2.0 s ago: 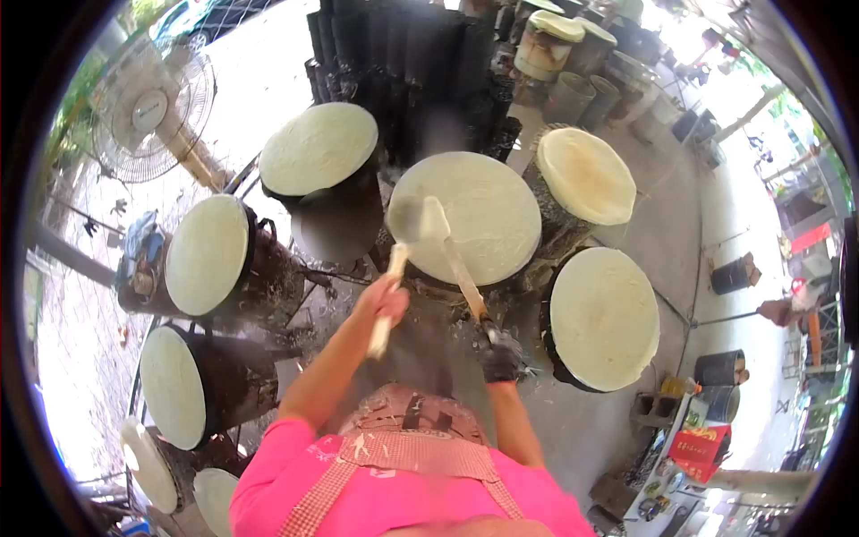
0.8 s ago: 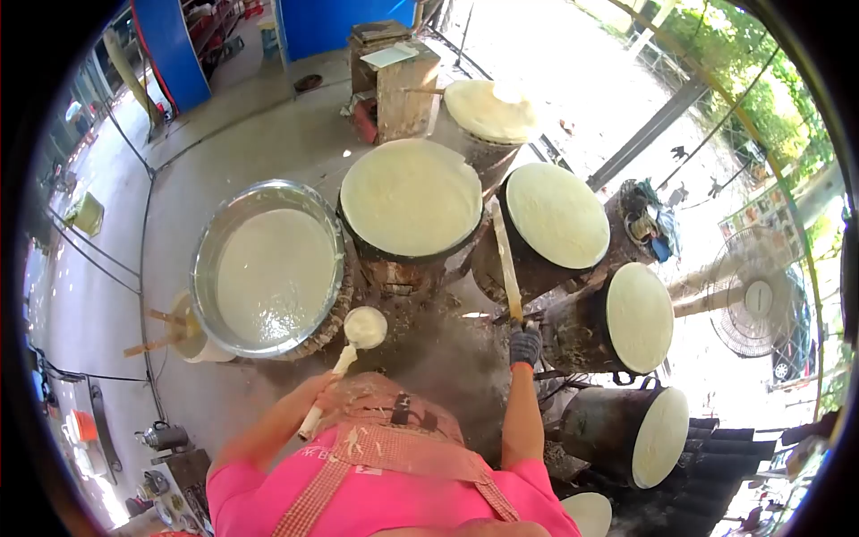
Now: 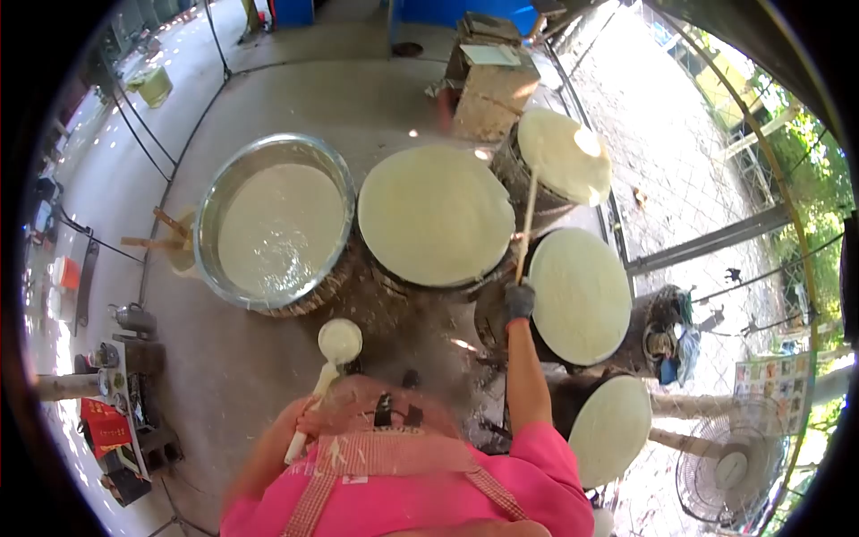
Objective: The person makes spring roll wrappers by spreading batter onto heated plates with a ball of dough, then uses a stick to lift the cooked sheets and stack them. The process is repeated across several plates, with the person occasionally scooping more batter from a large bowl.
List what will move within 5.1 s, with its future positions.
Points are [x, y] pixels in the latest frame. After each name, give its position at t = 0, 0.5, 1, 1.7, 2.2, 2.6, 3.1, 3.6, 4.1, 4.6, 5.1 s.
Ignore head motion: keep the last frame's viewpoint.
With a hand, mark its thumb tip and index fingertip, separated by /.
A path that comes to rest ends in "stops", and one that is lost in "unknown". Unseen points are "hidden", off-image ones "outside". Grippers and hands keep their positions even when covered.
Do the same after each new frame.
batter ladle with pale handle: [326, 376] [270, 354] [283, 318] [343, 307] [317, 304] [233, 270] [226, 273] hidden [176, 175] [363, 241] [422, 183]
long flat wooden spreading stick: [526, 231] [510, 147] [521, 153] [532, 159] [435, 261] [333, 218] [310, 291] [205, 68] [284, 199] [451, 310] [488, 253]
thin round spring roll wrapper: [435, 215] [432, 207] [519, 178] [566, 152] stops
left hand: [316, 390]/[321, 396] [262, 374]/[269, 378] [276, 339]/[275, 354] [335, 331]/[336, 339] [312, 323]/[324, 312] [233, 282]/[237, 275] [225, 269]/[227, 274] [62, 167]/[71, 140] [170, 202]/[167, 210] [353, 245]/[345, 253] [410, 203]/[419, 174]
right hand: [509, 279]/[511, 285] [489, 218]/[502, 222] [581, 129]/[585, 133] [554, 173]/[558, 164] [475, 307]/[479, 300] [354, 223]/[360, 219] [349, 314]/[358, 308] [260, 136]/[269, 118] [336, 274]/[332, 274] [476, 413]/[482, 414] [488, 312]/[486, 311]

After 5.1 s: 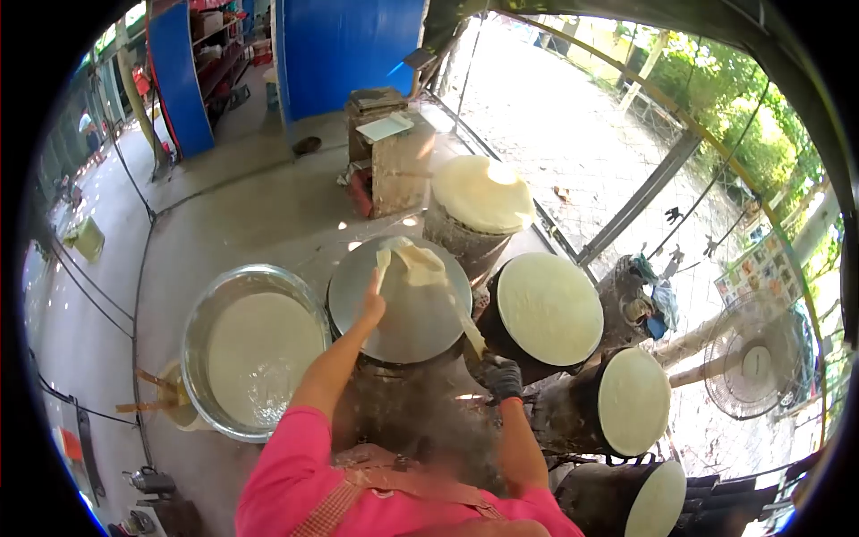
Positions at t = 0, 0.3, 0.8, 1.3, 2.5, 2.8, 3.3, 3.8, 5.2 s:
batter ladle with pale handle: [380, 275] [371, 250] [310, 357] [309, 358] [303, 397] [301, 408] [298, 425] [296, 440] [274, 470]
long flat wooden spreading stick: [460, 311] [450, 298] [409, 298] [432, 291] [415, 266] [420, 288] [386, 260] [393, 286] [414, 354]
left hand: [377, 297]/[374, 269] [370, 268]/[366, 238] [304, 386]/[301, 360] [305, 388]/[300, 361] [319, 437]/[301, 416] [319, 442]/[301, 422] [321, 459]/[300, 441] [322, 474]/[302, 456] [277, 501]/[286, 485]
right hand: [482, 359]/[480, 359] [461, 337]/[467, 340] [419, 324]/[412, 330] [450, 322]/[449, 324] [451, 286]/[451, 289] [453, 292]/[454, 297] [440, 280]/[441, 283] [435, 276]/[435, 278] [417, 388]/[425, 387]

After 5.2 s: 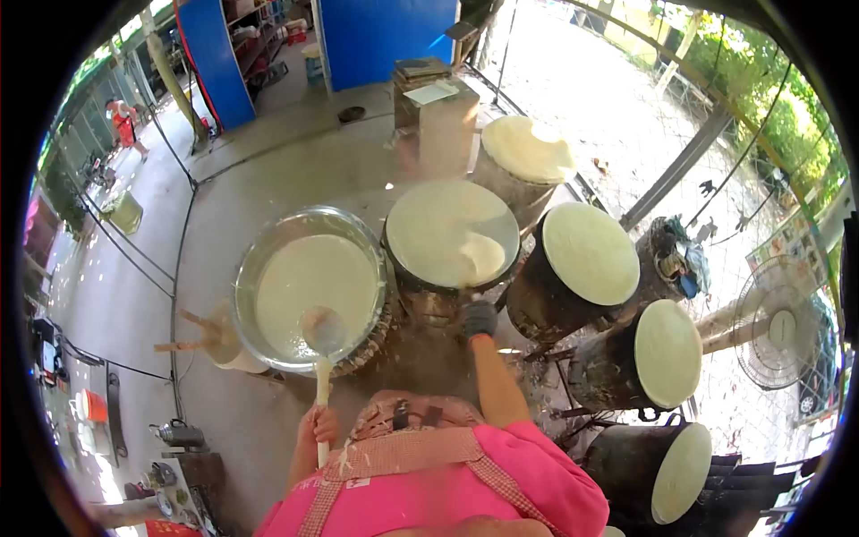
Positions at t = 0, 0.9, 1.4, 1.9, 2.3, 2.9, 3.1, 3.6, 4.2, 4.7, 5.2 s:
batter ladle with pale handle: [323, 376] [389, 355] [370, 355] [353, 344] [385, 271] [397, 272] [405, 296] [526, 345] [559, 381] [479, 379] [436, 353]
long flat wooden spreading stick: [467, 275] [507, 268] [480, 258] [523, 227] [515, 258] [474, 285] [473, 301] [578, 326] [638, 354] [667, 230] [615, 181]
thin round spring roll wrapper: [667, 353] [667, 353] [667, 353] [667, 353] [667, 353] [667, 353] [667, 353] [667, 353] [669, 351] [697, 286] [560, 131]
left hand: [322, 408]/[333, 393] [385, 374]/[389, 375] [361, 380]/[358, 389] [347, 361]/[343, 368] [382, 279]/[382, 287] [402, 277]/[404, 292] [399, 302]/[400, 309] [508, 361]/[499, 376] [547, 387]/[542, 397] [470, 389]/[473, 398] [432, 369]/[433, 379]
right hand: [469, 308]/[476, 310] [518, 296]/[521, 297] [503, 280]/[504, 283] [526, 268]/[525, 268] [525, 281]/[528, 284] [499, 323]/[508, 316] [491, 337]/[500, 322] [585, 400]/[595, 398] [680, 383]/[679, 378] [717, 252]/[717, 249] [617, 120]/[614, 124]

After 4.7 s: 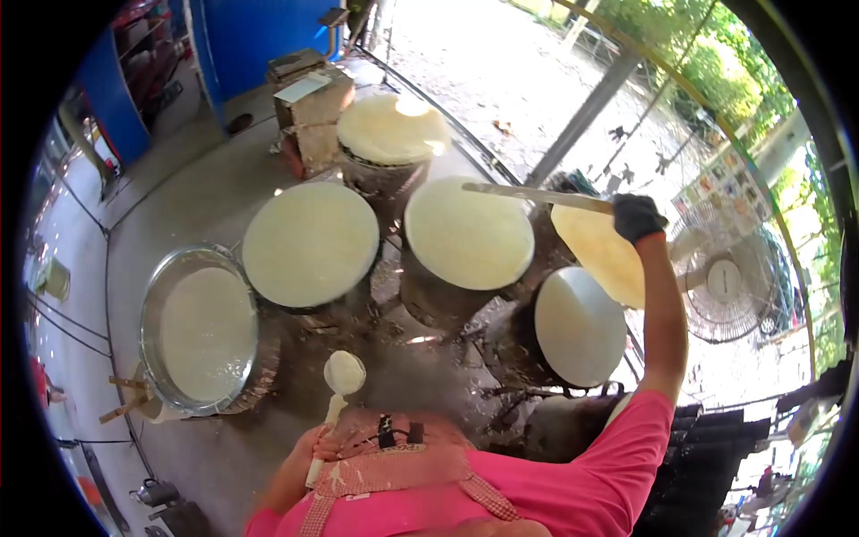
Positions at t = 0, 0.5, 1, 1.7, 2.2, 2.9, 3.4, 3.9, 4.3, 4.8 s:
batter ladle with pale handle: [334, 409] [285, 390] [285, 326] [183, 374] [154, 380] [98, 366] [273, 362] [600, 323] [599, 301] [545, 303]
long flat wooden spreading stick: [544, 196] [485, 146] [452, 120] [215, 292] [220, 349] [211, 336] [349, 378] [625, 407] [637, 368] [615, 351]
thin round spring roll wrapper: [600, 252] [411, 103] [392, 136] stops
left hand: [329, 421]/[331, 431] [285, 407]/[285, 418] [284, 346]/[293, 331] [189, 385]/[191, 383] [153, 378]/[155, 380] [97, 369]/[101, 373] [271, 363]/[261, 376] [593, 336]/[594, 330] [583, 312]/[600, 298] [528, 312]/[546, 294]
right hand: [617, 213]/[617, 209] [470, 76]/[469, 81] [432, 150]/[431, 154] [231, 274]/[236, 268] [242, 340]/[252, 337] [238, 340]/[235, 337] [403, 426]/[405, 430] [605, 459]/[609, 453] [605, 401]/[600, 399] [605, 373]/[603, 378]

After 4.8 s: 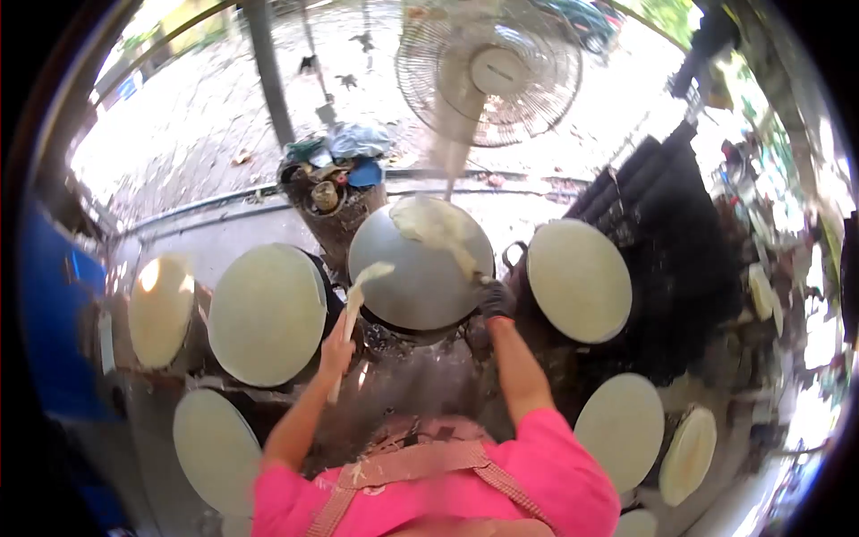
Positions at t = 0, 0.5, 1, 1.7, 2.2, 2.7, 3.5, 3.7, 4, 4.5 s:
batter ladle with pale handle: [352, 315] [342, 340] [354, 336] [345, 390] [342, 410] [340, 426] [322, 450] [313, 470] [311, 489] [327, 473]
long flat wooden spreading stick: [462, 258] [434, 265] [439, 254] [418, 280] [449, 252] [397, 255] [508, 305] [391, 340] [443, 332] [409, 331]
left hand: [348, 341]/[343, 308] [341, 374]/[332, 344] [360, 372]/[344, 343] [365, 421]/[344, 403] [367, 438]/[342, 421] [371, 452]/[345, 439] [338, 480]/[321, 459] [327, 494]/[307, 469] [326, 520]/[313, 495] [330, 501]/[332, 514]
right hand: [474, 288]/[480, 287] [451, 306]/[449, 295] [480, 279]/[476, 275] [491, 264]/[466, 276] [488, 269]/[477, 262] [455, 248]/[458, 250] [551, 349]/[550, 349] [451, 385]/[450, 381] [456, 381]/[459, 384] [448, 363]/[451, 362]

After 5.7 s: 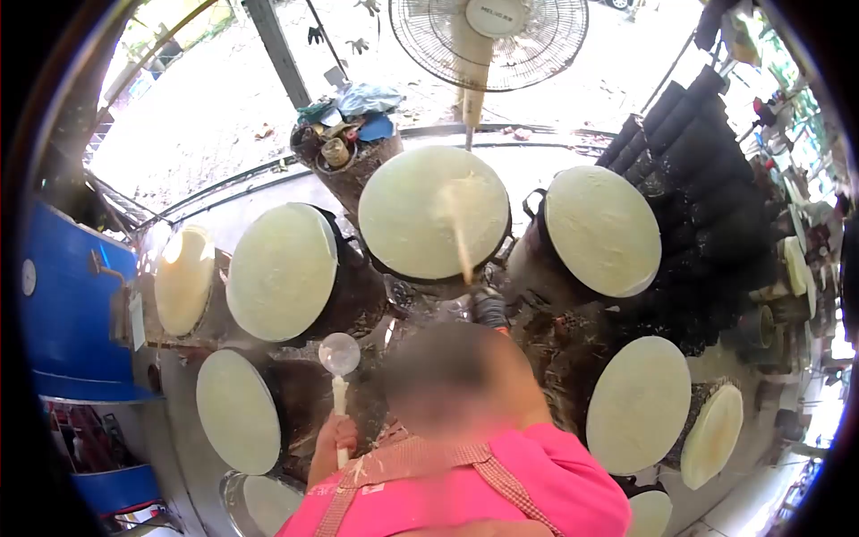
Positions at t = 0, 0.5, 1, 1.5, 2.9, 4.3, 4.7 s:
batter ladle with pale handle: [340, 396] [339, 350] [405, 259] [381, 361] outside outside outside
long flat wooden spreading stick: [462, 246] [473, 232] [457, 255] [449, 292] outside outside outside
left hand: [339, 419]/[338, 430] [337, 362]/[332, 374] [417, 266]/[413, 270] [379, 361]/[380, 369] outside outside outside
right hand: [474, 289]/[472, 292] [503, 259]/[509, 260] [489, 303]/[490, 304] [476, 380]/[487, 368] outside outside outside

